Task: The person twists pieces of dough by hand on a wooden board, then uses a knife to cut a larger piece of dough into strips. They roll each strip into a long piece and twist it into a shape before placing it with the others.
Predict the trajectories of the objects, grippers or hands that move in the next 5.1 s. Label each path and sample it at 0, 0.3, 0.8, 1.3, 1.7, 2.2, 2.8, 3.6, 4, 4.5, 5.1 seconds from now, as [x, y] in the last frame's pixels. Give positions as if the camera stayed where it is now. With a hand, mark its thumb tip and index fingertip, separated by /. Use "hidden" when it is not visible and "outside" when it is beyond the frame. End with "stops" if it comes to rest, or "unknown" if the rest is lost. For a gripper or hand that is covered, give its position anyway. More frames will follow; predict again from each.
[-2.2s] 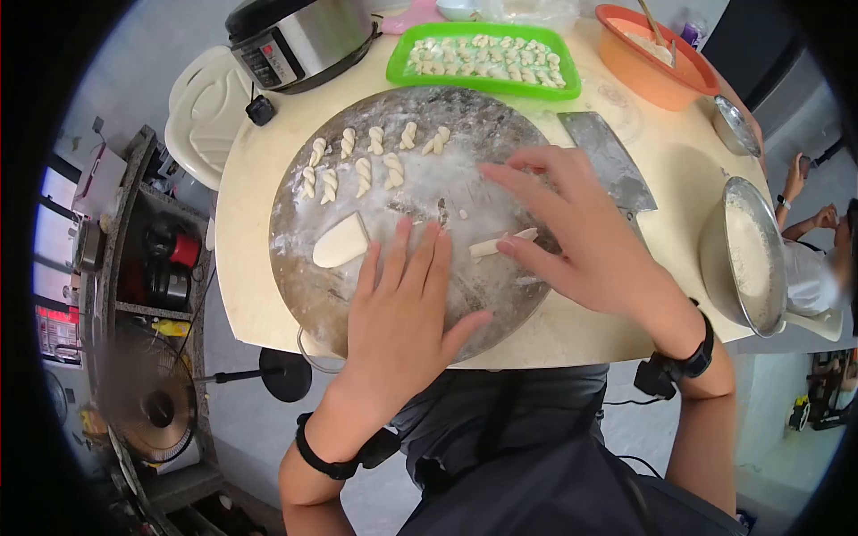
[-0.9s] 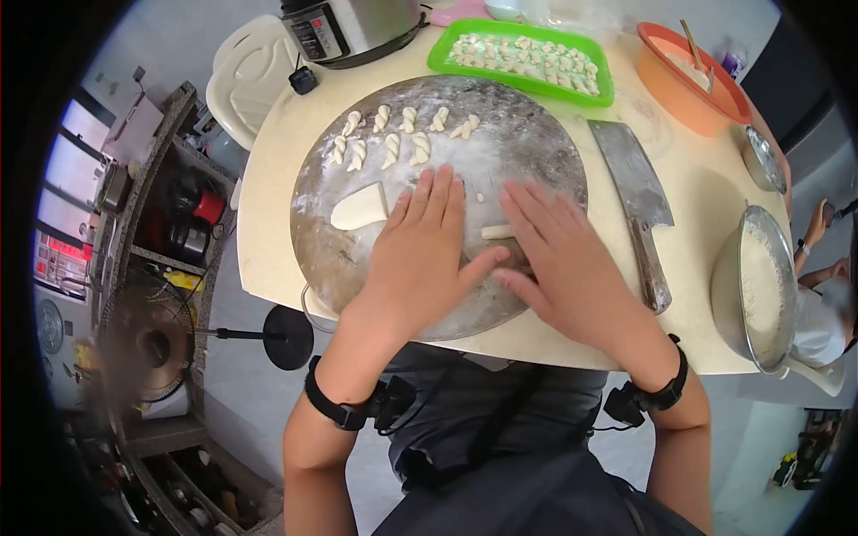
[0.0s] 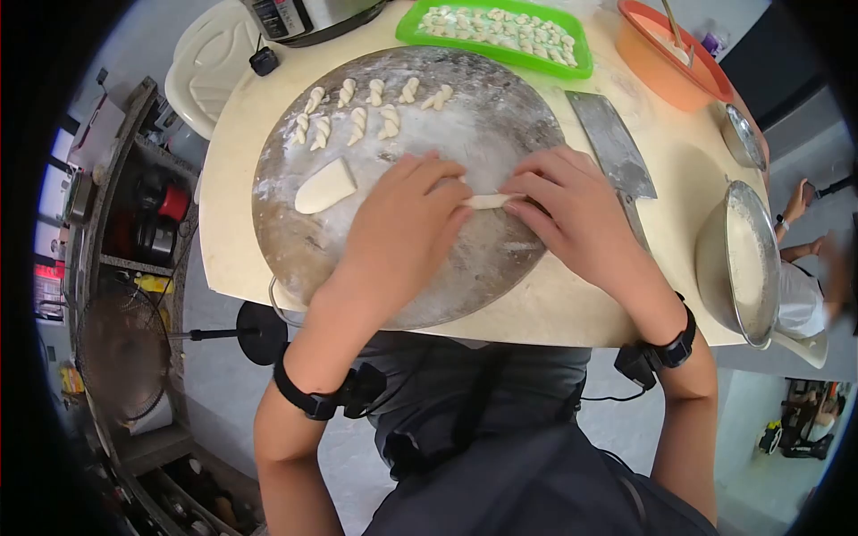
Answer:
dough strip / twist: [491, 201] [476, 207] [459, 216] [463, 250] [462, 240] [455, 243] [460, 245] [490, 177] [499, 191] [500, 197] [497, 188]
left hand: [463, 216]/[464, 190] [437, 226]/[435, 209] [415, 236]/[419, 199] [482, 346]/[445, 258] [479, 344]/[432, 240] [463, 351]/[410, 249] [443, 266]/[453, 228] [484, 184]/[481, 183] [459, 177]/[454, 193] [449, 170]/[449, 191] [419, 161]/[440, 172]
right hand: [518, 211]/[517, 194] [520, 212]/[520, 199] [506, 216]/[501, 180] [486, 348]/[488, 247] [499, 340]/[491, 230] [512, 338]/[499, 231] [489, 249]/[492, 235] [467, 217]/[504, 187] [500, 207]/[511, 184] [499, 210]/[490, 186] [488, 222]/[507, 174]

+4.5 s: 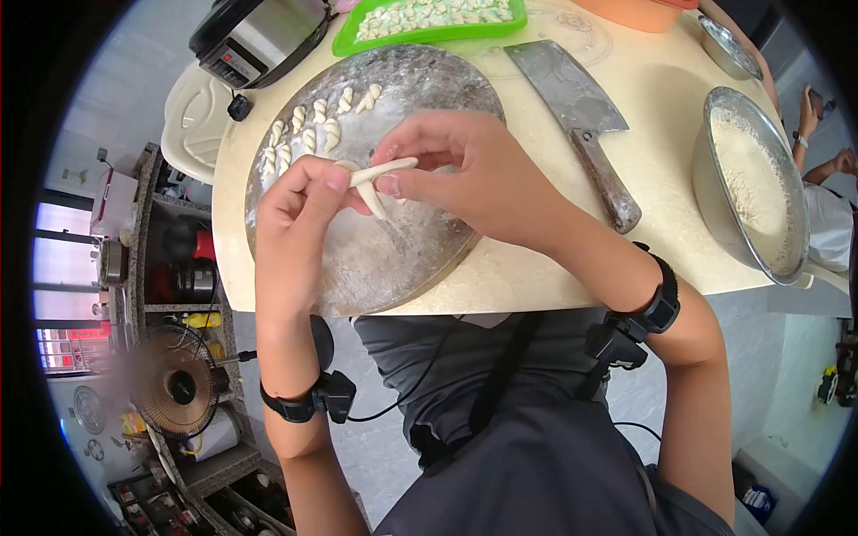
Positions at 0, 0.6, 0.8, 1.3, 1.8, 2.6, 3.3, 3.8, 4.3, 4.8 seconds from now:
dough strip / twist: [367, 178] [357, 172] [361, 172] [356, 168] [357, 170] [331, 120] [405, 90] stops
left hand: [336, 169]/[352, 184] [317, 169]/[344, 171] [320, 166]/[347, 168] [319, 162]/[340, 163] [330, 167]/[342, 154] [318, 107]/[328, 110] [401, 78]/[392, 81] [412, 122]/[407, 77] [423, 132]/[413, 85] [422, 130]/[412, 78]
right hand: [384, 188]/[381, 168] [384, 201]/[370, 156] [381, 201]/[377, 165] [384, 170]/[378, 155] [382, 181]/[379, 168] [403, 138]/[402, 141] [500, 25]/[477, 30] stops

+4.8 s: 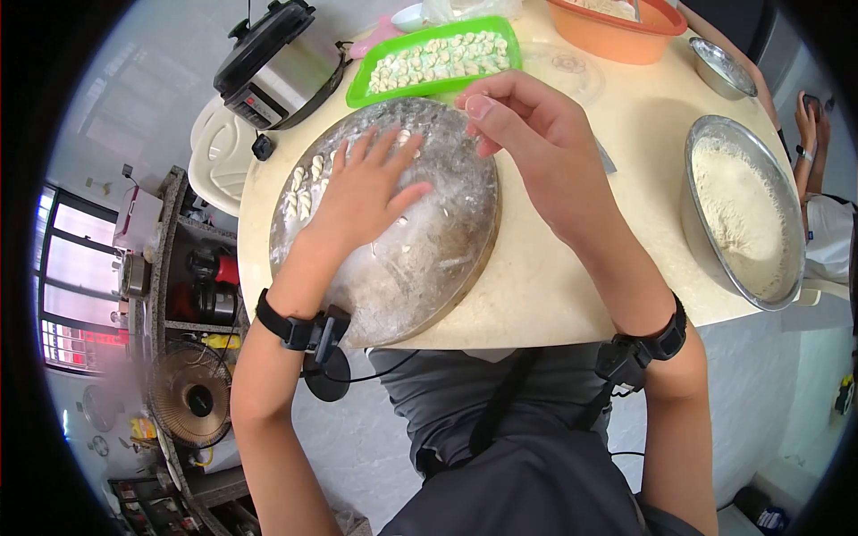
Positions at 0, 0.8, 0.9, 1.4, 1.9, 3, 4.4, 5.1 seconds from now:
flat dough slab: [307, 247] [307, 247] [308, 248] [335, 277] [331, 276] [344, 267] [316, 286] [303, 265]
cleaver: [606, 159] [606, 159] [606, 159] [546, 143] [588, 109] [313, 279] [505, 145] [553, 148]
dough strip / twist: hidden hidden hidden hidden hidden hidden [343, 264] [337, 305]
left hand: [423, 185]/[414, 135] [306, 256]/[295, 216] [320, 266]/[308, 231] [346, 278]/[330, 245] [359, 320]/[336, 284] [363, 329]/[342, 292] [316, 301]/[308, 280] [384, 350]/[345, 283]
right hand: [468, 104]/[452, 108] [429, 173]/[430, 148] [442, 175]/[439, 147] [554, 188]/[578, 159] [597, 172]/[607, 134] [373, 355]/[377, 313] [534, 219]/[535, 167] [578, 214]/[575, 175]

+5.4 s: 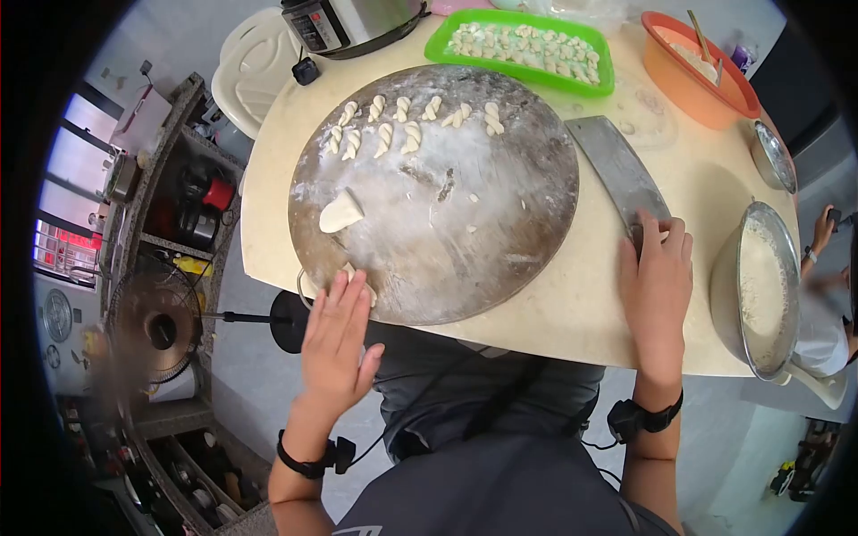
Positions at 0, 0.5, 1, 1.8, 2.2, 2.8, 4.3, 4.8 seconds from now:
dough strip / twist: [359, 284] hidden hidden hidden [395, 312] [384, 303] [446, 245] [434, 245]
left hand: [397, 362]/[359, 288] [445, 304]/[426, 191] [455, 249]/[414, 168] [469, 283]/[429, 199] [426, 360]/[399, 287] [384, 319]/[380, 293] [498, 317]/[436, 230] [505, 325]/[443, 241]
right hand: [630, 246]/[645, 212] [630, 238]/[652, 203] [623, 245]/[641, 206] [612, 253]/[630, 212] [608, 256]/[622, 214] [606, 258]/[619, 216] [593, 279]/[604, 234] [595, 276]/[607, 233]

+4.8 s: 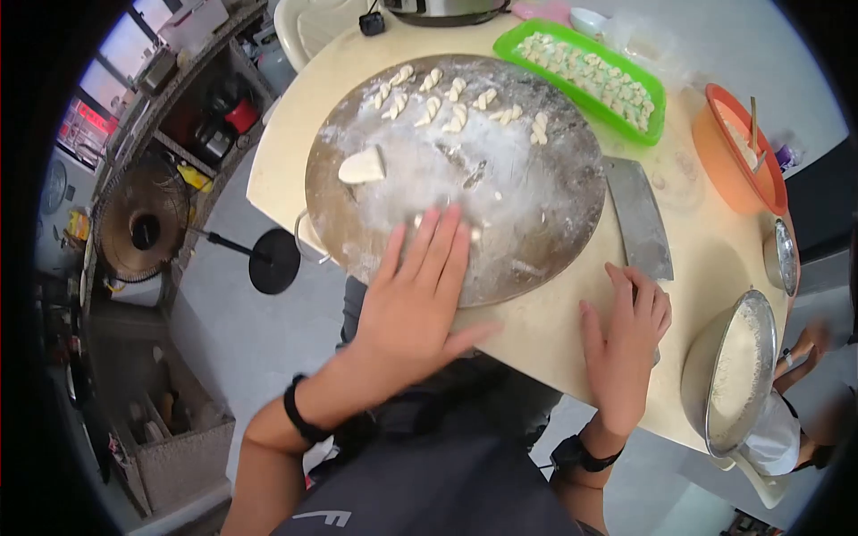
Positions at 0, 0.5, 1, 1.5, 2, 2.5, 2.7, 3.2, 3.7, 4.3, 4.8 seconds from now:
dough strip / twist: [448, 228] [452, 211] [459, 207] [467, 210] [479, 220] [483, 208] [475, 230] [466, 232] [478, 223] [469, 230] [468, 230]
left hand: [491, 326]/[460, 225] [489, 297]/[463, 205] [443, 220]/[455, 197] [437, 216]/[445, 202] [469, 237]/[475, 187] [447, 234]/[465, 175] [422, 279]/[448, 214] [405, 286]/[421, 223] [451, 248]/[477, 189] [425, 273]/[446, 208] [419, 291]/[428, 209]
right hand: [589, 308]/[614, 271] [591, 297]/[614, 260] [470, 223]/[470, 200] [503, 227]/[495, 210] [484, 235]/[490, 178] [474, 251]/[506, 187] [474, 305]/[510, 223] [482, 313]/[521, 225] [459, 275]/[499, 205] [462, 310]/[501, 225] [481, 324]/[515, 232]

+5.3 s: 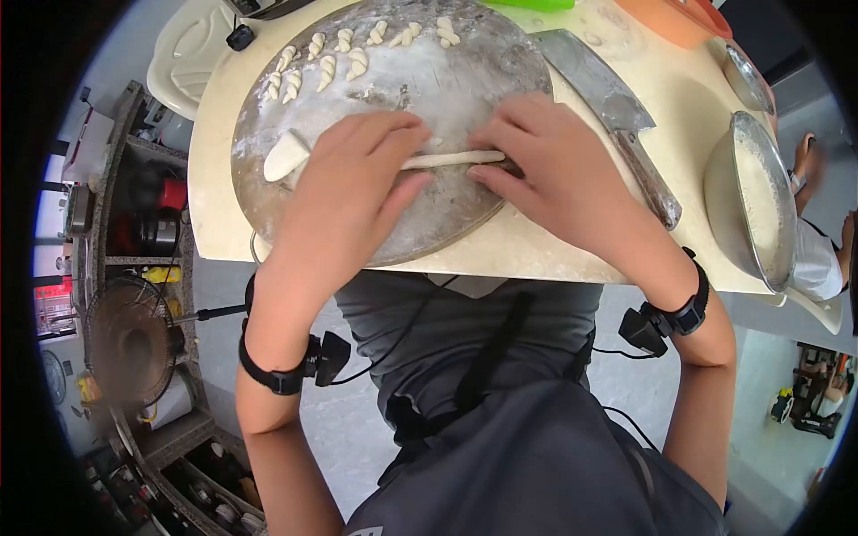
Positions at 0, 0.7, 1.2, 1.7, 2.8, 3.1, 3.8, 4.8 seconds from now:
dough strip / twist: [446, 158] [462, 27] [496, 36] [499, 49] [488, 40] [491, 39] [484, 40] [486, 55]
left hand: [414, 178]/[422, 133] [466, 37]/[464, 50] [481, 26]/[481, 24] [467, 43]/[474, 35] [461, 26]/[472, 26] [461, 28]/[471, 21] [458, 18]/outside [462, 32]/[460, 19]
right hand: [483, 173]/[488, 151] [489, 52]/[515, 31] [515, 57]/[523, 36] [518, 61]/[519, 40] [502, 77]/[516, 37] [512, 56]/[506, 35] [508, 58]/[495, 37] [467, 73]/[508, 56]

